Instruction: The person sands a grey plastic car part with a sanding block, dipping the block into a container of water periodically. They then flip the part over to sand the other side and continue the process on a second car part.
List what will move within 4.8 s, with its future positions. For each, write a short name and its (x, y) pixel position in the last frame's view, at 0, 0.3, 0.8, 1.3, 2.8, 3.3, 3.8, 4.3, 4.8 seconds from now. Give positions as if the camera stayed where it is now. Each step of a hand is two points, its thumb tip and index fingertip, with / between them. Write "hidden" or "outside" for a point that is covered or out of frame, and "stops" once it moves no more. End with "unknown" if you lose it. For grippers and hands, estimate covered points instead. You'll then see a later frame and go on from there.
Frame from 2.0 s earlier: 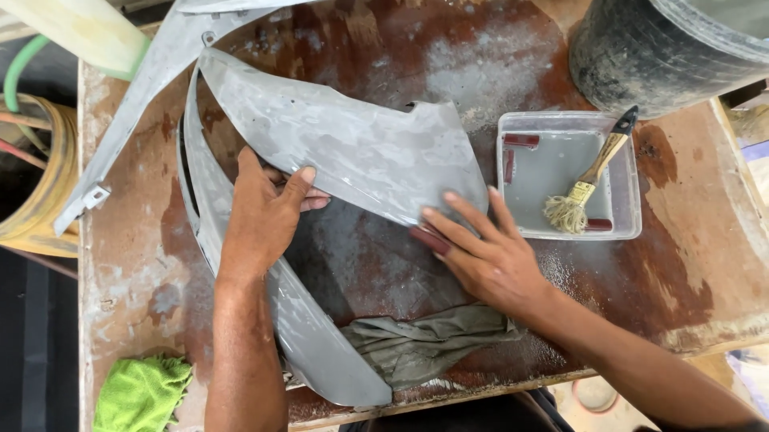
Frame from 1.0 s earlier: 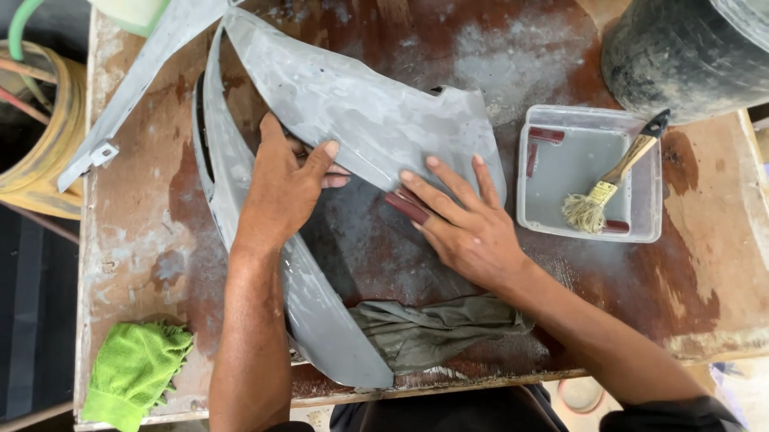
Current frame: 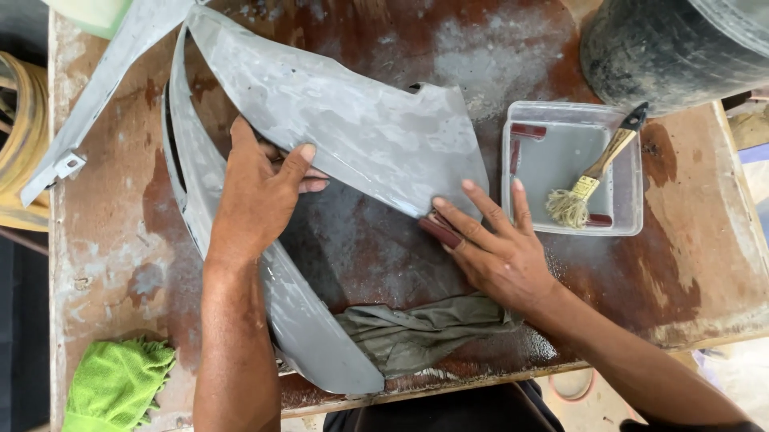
dark red sanding block: (440, 230) (473, 236) (483, 212) (486, 230) (446, 228) (425, 214) (375, 190) (341, 181) (298, 160)
left hand: (301, 147)/(263, 111) (306, 145)/(269, 112) (304, 144)/(274, 111) (304, 145)/(271, 115) (302, 149)/(260, 108) (283, 146)/(252, 111) (268, 145)/(249, 116) (270, 144)/(250, 117) (213, 126)/(304, 144)
right hand: (446, 240)/(425, 218) (475, 247)/(463, 223) (481, 224)/(477, 203) (482, 244)/(478, 214) (438, 246)/(439, 240) (419, 233)/(420, 220) (374, 210)/(370, 194) (342, 201)/(335, 180) (311, 180)/(297, 155)

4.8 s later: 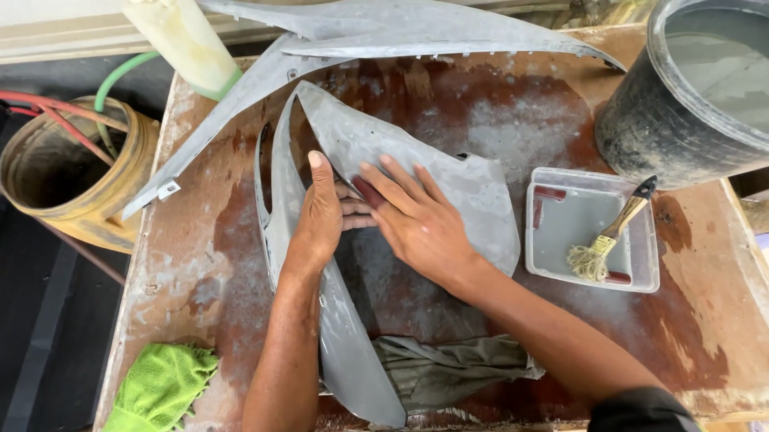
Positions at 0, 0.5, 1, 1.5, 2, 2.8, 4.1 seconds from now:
dark red sanding block: (368, 192) (337, 178) (337, 165) (339, 151) (350, 167) (420, 185) (460, 221)
left hand: (309, 160)/(366, 185) (310, 159)/(355, 168) (313, 156)/(353, 163) (322, 159)/(345, 157) (333, 163)/(347, 159) (344, 172)/(358, 175) (368, 181)/(355, 177)
right hand: (376, 208)/(367, 188) (344, 193)/(338, 175) (342, 182)/(338, 168) (340, 173)/(351, 173) (352, 188)/(351, 176) (410, 206)/(414, 205) (447, 237)/(444, 243)

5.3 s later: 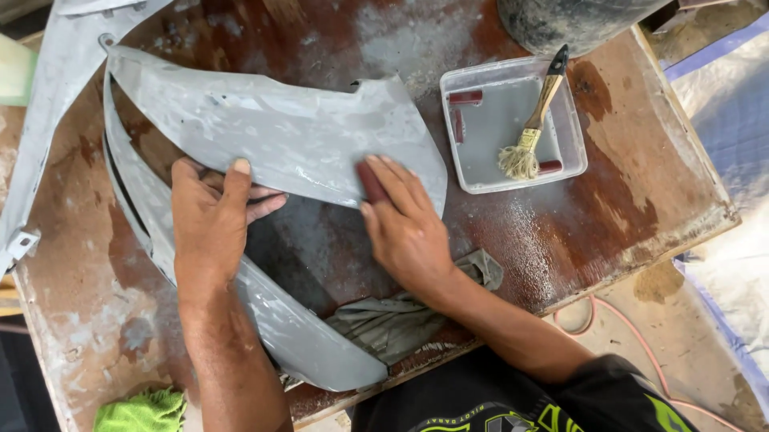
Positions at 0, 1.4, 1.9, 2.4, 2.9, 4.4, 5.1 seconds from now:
wide grey plastic car panel: (288, 134) (294, 136) (285, 132) (279, 130) (297, 122) (293, 134) (299, 147)
dark red sanding block: (373, 181) (368, 185) (391, 184) (408, 160) (488, 124) (328, 141) (340, 167)
left hand: (237, 164)/(221, 157) (238, 164)/(223, 161) (233, 164)/(221, 163) (231, 164)/(211, 155) (478, 174)/(473, 129) (218, 163)/(220, 162) (239, 177)/(219, 177)
right hand: (363, 204)/(369, 201) (358, 204)/(365, 213) (380, 203)/(385, 210) (399, 185)/(404, 192) (484, 147)/(489, 141) (322, 176)/(328, 158) (323, 204)/(330, 174)

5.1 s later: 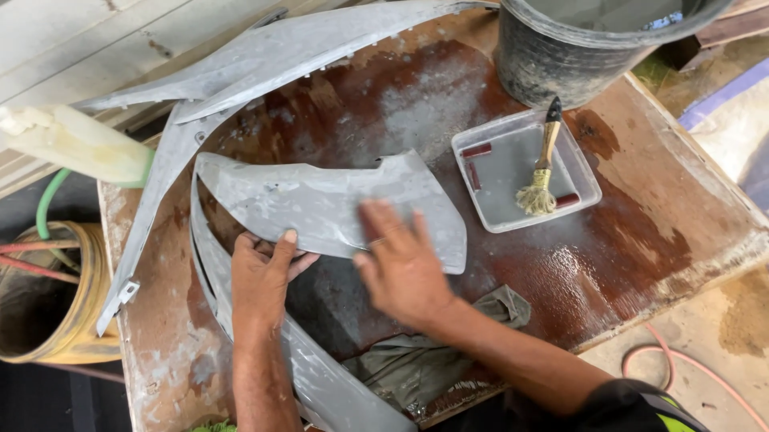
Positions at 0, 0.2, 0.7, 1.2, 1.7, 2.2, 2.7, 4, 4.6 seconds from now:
wide grey plastic car panel: (338, 206) (336, 207) (333, 208) (331, 210) (332, 210) (316, 214) (315, 215) (336, 215) (336, 218)
dark red sanding block: (371, 222) (385, 223) (384, 228) (372, 241) (349, 237) (350, 248) (345, 243) (354, 208) (401, 194)
right hand: (357, 255)/(363, 228) (377, 254)/(380, 238) (373, 261)/(378, 230) (354, 286)/(367, 230) (324, 289)/(343, 227) (324, 295)/(343, 234) (320, 293)/(335, 235) (345, 247)/(350, 217) (390, 219)/(395, 214)

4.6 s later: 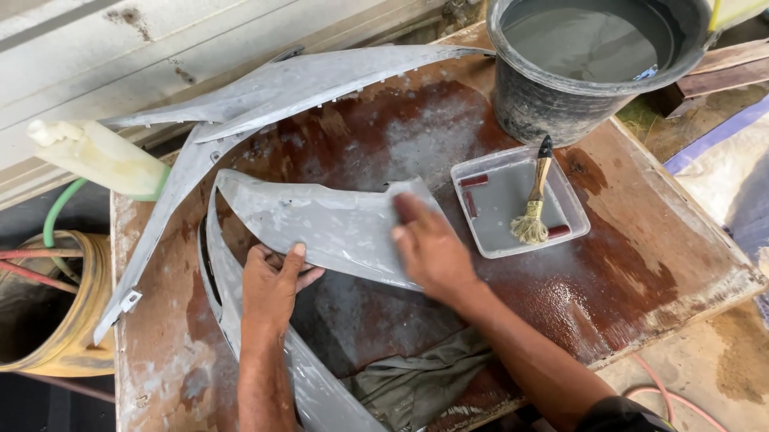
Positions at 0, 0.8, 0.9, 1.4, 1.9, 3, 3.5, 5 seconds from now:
dark red sanding block: (405, 209) (380, 210) (403, 191) (408, 181) (386, 196) (430, 196) (389, 233) (388, 209)
right hand: (393, 231)/(398, 228) (384, 227)/(381, 229) (407, 208)/(405, 218) (405, 196)/(407, 204) (387, 215)/(389, 225) (420, 218)/(426, 215) (375, 264)/(382, 254) (373, 232)/(387, 223)

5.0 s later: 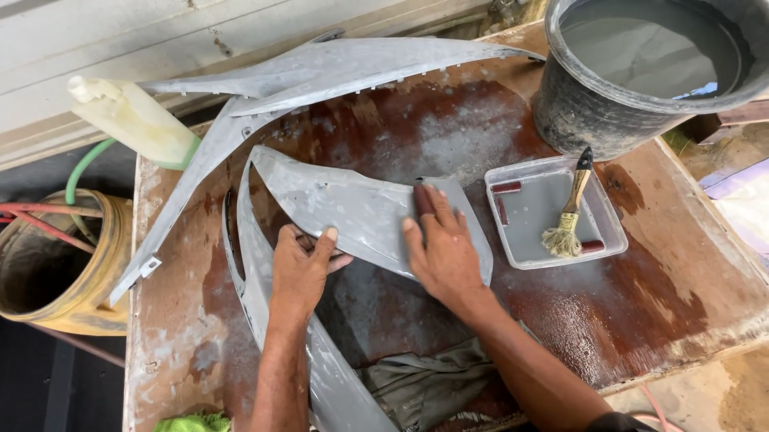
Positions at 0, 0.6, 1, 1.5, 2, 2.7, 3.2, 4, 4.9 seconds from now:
dark red sanding block: (424, 202) (409, 199) (439, 207) (440, 225) (439, 244) (479, 273) (477, 274) (392, 256) (485, 264)
right hand: (408, 223)/(420, 217) (388, 225)/(402, 218) (425, 231)/(433, 224) (425, 253)/(430, 240) (420, 276)/(430, 241) (452, 304)/(477, 260) (452, 305)/(474, 262) (371, 296)/(388, 242) (466, 293)/(484, 249)

